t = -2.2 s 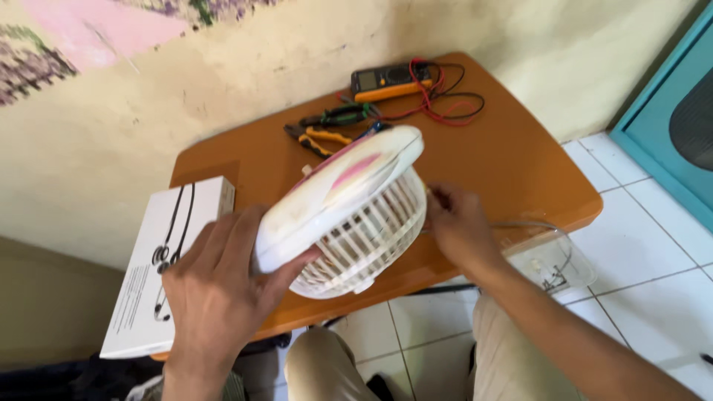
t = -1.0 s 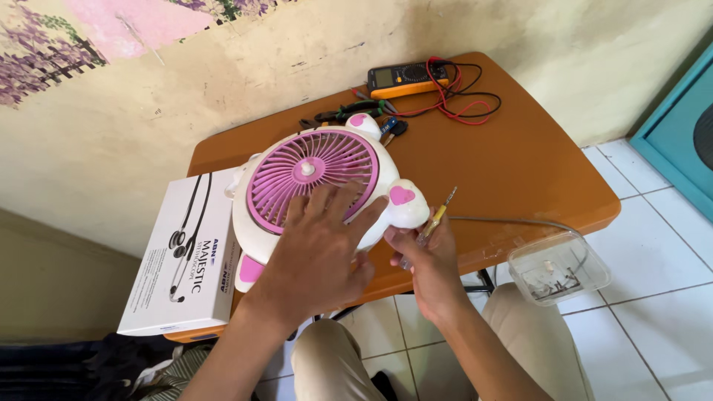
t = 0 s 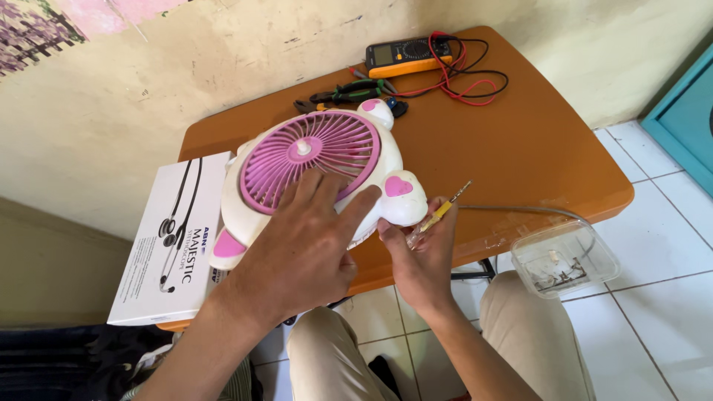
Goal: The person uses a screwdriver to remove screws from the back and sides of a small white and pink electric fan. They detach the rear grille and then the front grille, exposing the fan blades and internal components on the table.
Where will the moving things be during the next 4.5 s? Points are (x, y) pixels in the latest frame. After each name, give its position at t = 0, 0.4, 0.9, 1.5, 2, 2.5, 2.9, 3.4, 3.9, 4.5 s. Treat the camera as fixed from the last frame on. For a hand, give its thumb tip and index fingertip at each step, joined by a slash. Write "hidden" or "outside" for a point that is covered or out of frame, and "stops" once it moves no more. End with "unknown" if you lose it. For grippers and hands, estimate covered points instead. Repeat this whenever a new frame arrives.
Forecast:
white and pink front fan grille: (309, 165) (315, 162) (306, 167) (316, 176) (357, 159) (337, 170) (326, 172) (318, 188) stops
white rear fan housing with blades: (362, 239) (372, 228) (349, 233) (371, 224) (393, 214) (382, 220) (387, 220) (419, 222) (421, 223) (423, 230)
small yellow screwdriver: (441, 211) (449, 211) (417, 222) (420, 256) (431, 221) (411, 242) (414, 242) (435, 269) (426, 273) (426, 277)
small pink heart piece: (369, 106) (377, 112) (374, 115) (374, 110) hidden hidden hidden (386, 117) (393, 110) (392, 108)
left hand: (336, 254)/(371, 189) (326, 246)/(369, 187) (297, 239)/(337, 169) (393, 215)/(411, 168) (384, 186)/(363, 107) (360, 213)/(338, 141) (359, 228)/(345, 152) (371, 256)/(356, 184) (373, 271)/(357, 200) (370, 279)/(355, 210)
right hand: (385, 223)/(417, 208) (395, 218)/(428, 207) (410, 240)/(399, 228) (421, 268)/(409, 242) (440, 250)/(442, 224) (428, 261)/(419, 236) (435, 262)/(418, 241) (439, 284)/(418, 272) (435, 290)/(433, 283) (437, 293)/(423, 297)

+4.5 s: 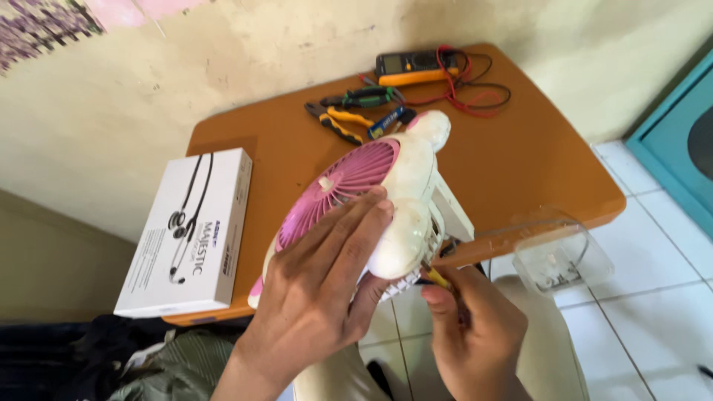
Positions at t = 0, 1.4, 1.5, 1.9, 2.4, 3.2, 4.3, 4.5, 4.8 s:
white and pink front fan grille: (345, 193) (351, 208) (350, 210) (348, 211) (352, 204) (358, 206) (359, 207) (358, 209) (363, 207)
white rear fan housing with blades: (440, 228) (459, 237) (457, 239) (458, 232) (465, 227) (473, 227) (474, 230) (468, 229) (468, 225)
small yellow screwdriver: (436, 277) (451, 319) (458, 310) (455, 315) (474, 312) (480, 300) (474, 304) (473, 306) (477, 318)
small pink heart piece: (416, 120) (431, 145) (428, 143) (425, 144) (428, 141) (433, 144) (434, 145) (430, 151) (442, 153)
left hand: (389, 274)/(382, 209) (399, 296)/(401, 224) (399, 299)/(403, 228) (409, 320)/(453, 252) (421, 313)/(449, 245) (436, 299)/(467, 246) (429, 302)/(467, 249) (433, 301)/(471, 241) (441, 321)/(475, 236)
right hand: (448, 290)/(431, 298) (475, 312)/(449, 341) (463, 317)/(449, 322) (463, 305)/(443, 327) (503, 335)/(467, 311) (468, 304)/(480, 292) (483, 305)/(460, 307) (470, 310)/(460, 300) (498, 298)/(467, 332)

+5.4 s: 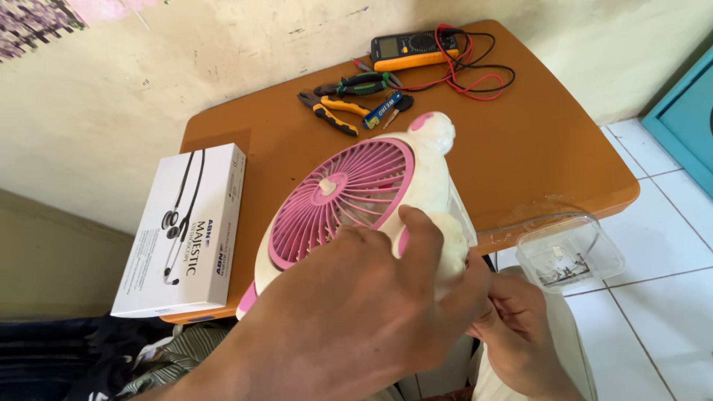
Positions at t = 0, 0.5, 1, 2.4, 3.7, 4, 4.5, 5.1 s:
white and pink front fan grille: (343, 200) (353, 186) (328, 171) (341, 198) (343, 197) (341, 192) (343, 203) (330, 197)
white rear fan housing with blades: (461, 217) (469, 213) (445, 215) (441, 237) (452, 230) (445, 227) (451, 232) (438, 224)
small yellow screwdriver: (487, 308) (496, 305) (435, 276) (425, 320) (443, 321) (439, 312) (445, 321) (446, 298)
small pink heart piece: (420, 121) (432, 121) (416, 107) (425, 112) (424, 105) (412, 103) (418, 111) (396, 103)
left hand: (413, 307)/(466, 247) (410, 282)/(461, 232) (397, 284)/(425, 202) (395, 329)/(418, 272) (397, 333)/(431, 273) (397, 317)/(421, 254) (407, 328)/(432, 268) (399, 321)/(423, 258)
right hand: (477, 305)/(456, 305) (463, 286)/(457, 281) (443, 290)/(423, 256) (443, 310)/(427, 336) (460, 321)/(453, 297) (449, 319)/(453, 276) (467, 306)/(443, 325) (440, 307)/(435, 296)

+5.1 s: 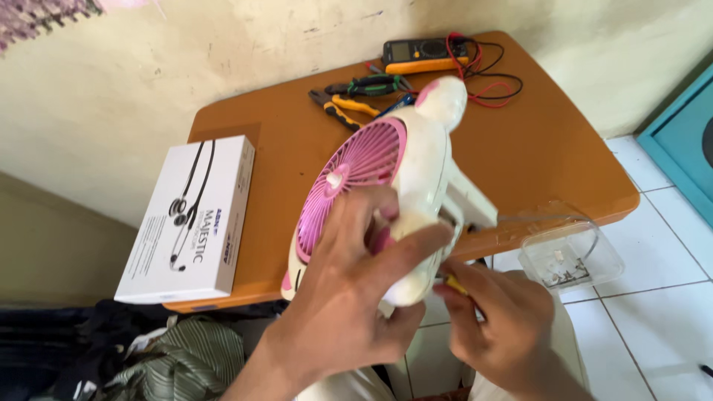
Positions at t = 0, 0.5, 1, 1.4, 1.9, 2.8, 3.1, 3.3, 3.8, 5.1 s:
white and pink front fan grille: (356, 178) (360, 181) (376, 169) (374, 157) (371, 133) (333, 137) (271, 101) (225, 117) (295, 185) (332, 185)
white rear fan housing with blades: (459, 208) (469, 213) (420, 263) (408, 168) (414, 236) (406, 219) (384, 189) (383, 186) (460, 115) (477, 84)
small yellow screwdriver: (456, 285) (450, 292) (462, 285) (469, 281) (477, 276) (531, 241) (530, 245) (518, 234) (529, 207) (439, 220)
small pink heart piece: (427, 91) (441, 104) (451, 110) (452, 107) (461, 102) (413, 70) (398, 80) (389, 86) (370, 98) (404, 224)
left hand: (416, 300)/(446, 237) (421, 301)/(457, 235) (389, 274)/(414, 198) (381, 253)/(418, 191) (371, 202)/(401, 143) (328, 222)/(331, 164) (247, 184)/(232, 152) (210, 213)/(184, 179) (289, 260)/(268, 238) (347, 243)/(345, 218)
right hand: (450, 293)/(444, 283) (460, 291)/(455, 284) (477, 263)/(479, 247) (465, 256)/(457, 253) (457, 274)/(451, 274) (494, 243)/(495, 222) (498, 244)/(491, 221) (494, 230)/(474, 223) (511, 190)/(507, 175) (419, 243)/(423, 217)

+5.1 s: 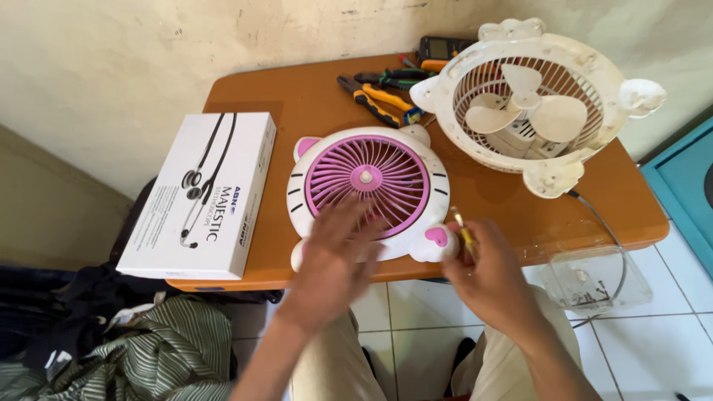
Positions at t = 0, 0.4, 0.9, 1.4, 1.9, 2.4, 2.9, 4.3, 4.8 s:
small yellow screwdriver: (467, 236) (482, 244) (462, 240) (445, 230) (440, 235) (435, 236) (475, 248) (474, 210) (474, 210)
left hand: (373, 247)/(376, 221) (426, 250)/(419, 230) (426, 255)/(417, 232) (418, 261)/(416, 240) (420, 258)/(414, 241) (417, 259)/(414, 242) (426, 261)/(415, 237) (430, 264)/(417, 241) (432, 265)/(419, 243)
right hand: (444, 256)/(450, 230) (477, 260)/(470, 240) (432, 262)/(438, 224) (432, 269)/(425, 225) (425, 269)/(427, 228) (422, 269)/(431, 230) (473, 262)/(469, 237) (452, 267)/(436, 237) (462, 254)/(440, 225)

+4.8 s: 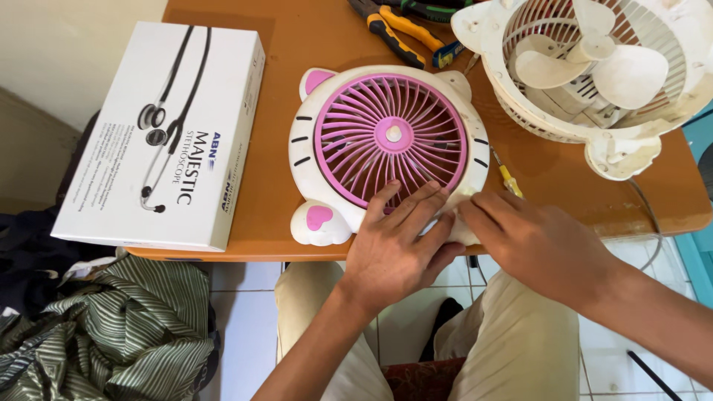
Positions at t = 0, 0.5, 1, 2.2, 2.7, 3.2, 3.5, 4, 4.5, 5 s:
white and pink front fan grille: (391, 143) (390, 142) (419, 142) (402, 140) stops
left hand: (460, 247)/(448, 220) (458, 237)/(446, 213) (404, 232)/(412, 206) (365, 252)/(332, 217) (366, 231)/(332, 210) (361, 227)/(335, 213) (385, 234)/(329, 208) (388, 228)/(330, 206) (373, 223)/(328, 201) (386, 232)/(332, 202)
right hand: (493, 236)/(471, 200) (634, 248)/(638, 228) (595, 273)/(596, 244) (352, 239)/(345, 222) (377, 240)/(354, 223) (373, 236)/(350, 222) (359, 233)/(353, 213) (353, 232)/(347, 214) (348, 230)/(342, 215) (355, 227)/(338, 205)

